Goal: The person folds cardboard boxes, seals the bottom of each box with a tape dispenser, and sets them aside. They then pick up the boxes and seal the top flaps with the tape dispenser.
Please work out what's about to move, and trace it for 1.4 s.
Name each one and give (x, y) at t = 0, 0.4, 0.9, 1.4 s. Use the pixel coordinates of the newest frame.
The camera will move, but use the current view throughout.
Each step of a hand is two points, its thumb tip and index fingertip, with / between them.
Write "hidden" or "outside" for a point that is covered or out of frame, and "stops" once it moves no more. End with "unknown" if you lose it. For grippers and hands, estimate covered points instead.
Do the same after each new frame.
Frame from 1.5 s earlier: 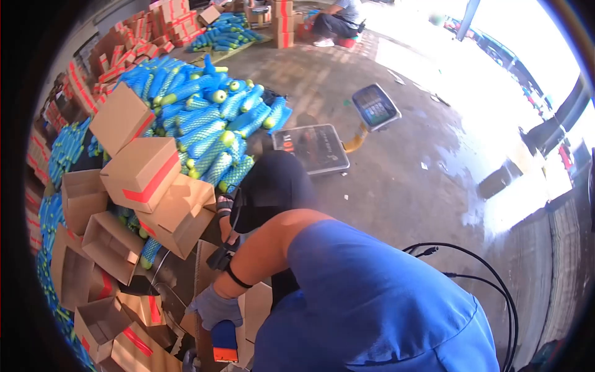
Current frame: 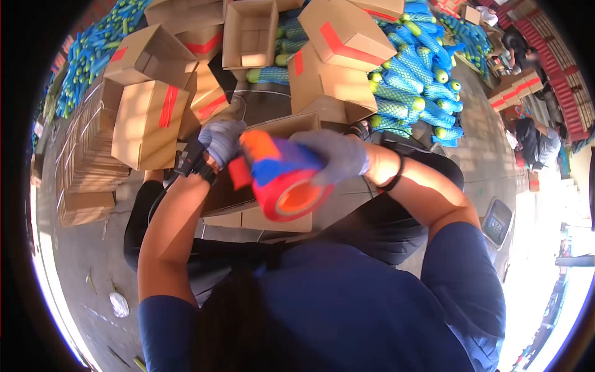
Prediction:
blue and orange tape dispenser with red tape: (282, 177) (291, 134) (269, 147) (264, 143)
brown cardboard box: (249, 169) (252, 165) (258, 159) (262, 162)
left hand: (245, 136)/(238, 131) (244, 129)/(241, 121) (212, 140)/(199, 135) (250, 175)/(238, 168)
right hand: (309, 194)/(284, 161) (317, 124)/(284, 112) (285, 150)/(263, 131) (277, 153)/(265, 129)

